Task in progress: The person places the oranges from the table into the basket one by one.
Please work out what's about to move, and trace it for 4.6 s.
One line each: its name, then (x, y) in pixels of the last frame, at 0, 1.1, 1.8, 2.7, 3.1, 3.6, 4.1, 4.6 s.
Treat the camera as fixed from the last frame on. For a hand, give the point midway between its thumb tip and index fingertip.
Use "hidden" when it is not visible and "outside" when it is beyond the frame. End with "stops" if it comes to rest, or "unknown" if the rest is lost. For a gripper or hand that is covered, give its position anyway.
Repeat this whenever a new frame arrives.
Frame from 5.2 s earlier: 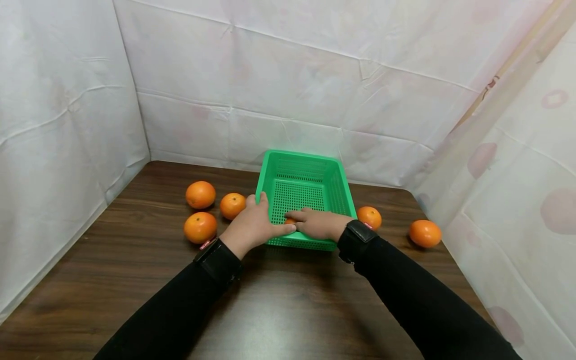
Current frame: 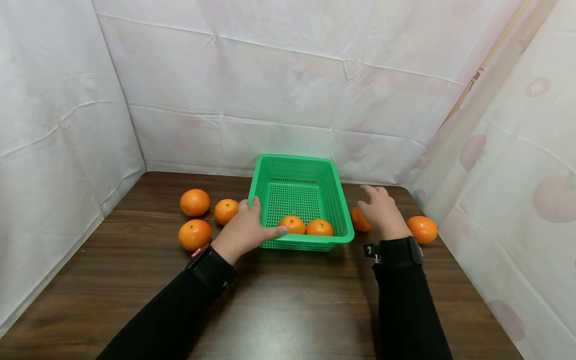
small orange: (362, 218) hidden (361, 227) (359, 220) (367, 209) (365, 196) (358, 196) (346, 204)
right hand: (360, 194) (346, 221) (343, 227) (347, 219) (358, 209) (355, 195) (349, 196) (335, 204)

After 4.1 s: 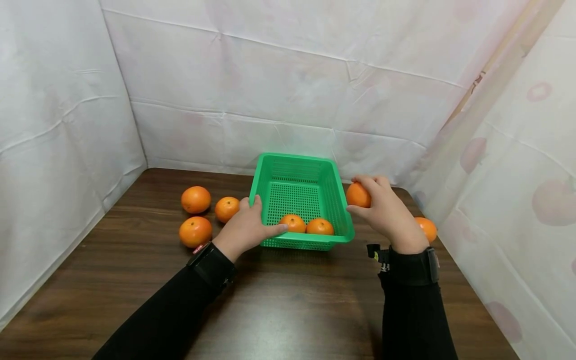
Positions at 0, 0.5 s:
small orange: (359, 196) (347, 204)
right hand: (350, 196) (336, 204)

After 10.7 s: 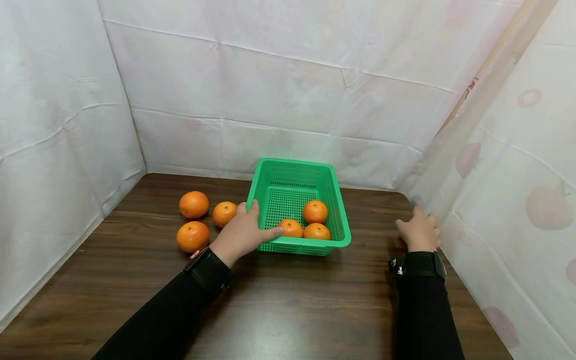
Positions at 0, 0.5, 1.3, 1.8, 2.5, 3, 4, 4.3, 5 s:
large orange: hidden hidden (412, 232) (414, 222) (419, 207) (424, 198) (408, 182) (400, 180) (390, 179)
right hand: (409, 214) (405, 224) (407, 228) (408, 217) (415, 200) (421, 191) (407, 175) (399, 173) (386, 170)

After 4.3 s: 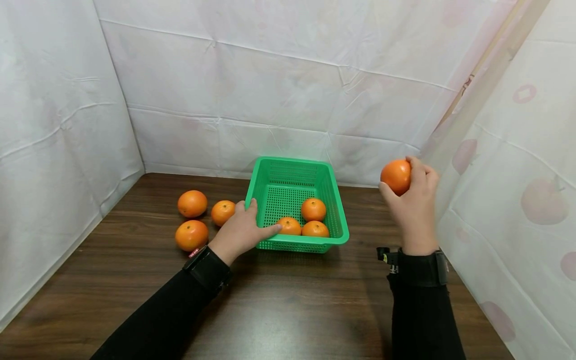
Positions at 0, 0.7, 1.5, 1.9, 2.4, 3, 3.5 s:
large orange: (397, 177) (386, 176) (376, 179) (370, 185) (364, 187) (351, 190) (347, 189)
right hand: (396, 170) (383, 168) (375, 175) (369, 182) (362, 184) (349, 188) (341, 185)

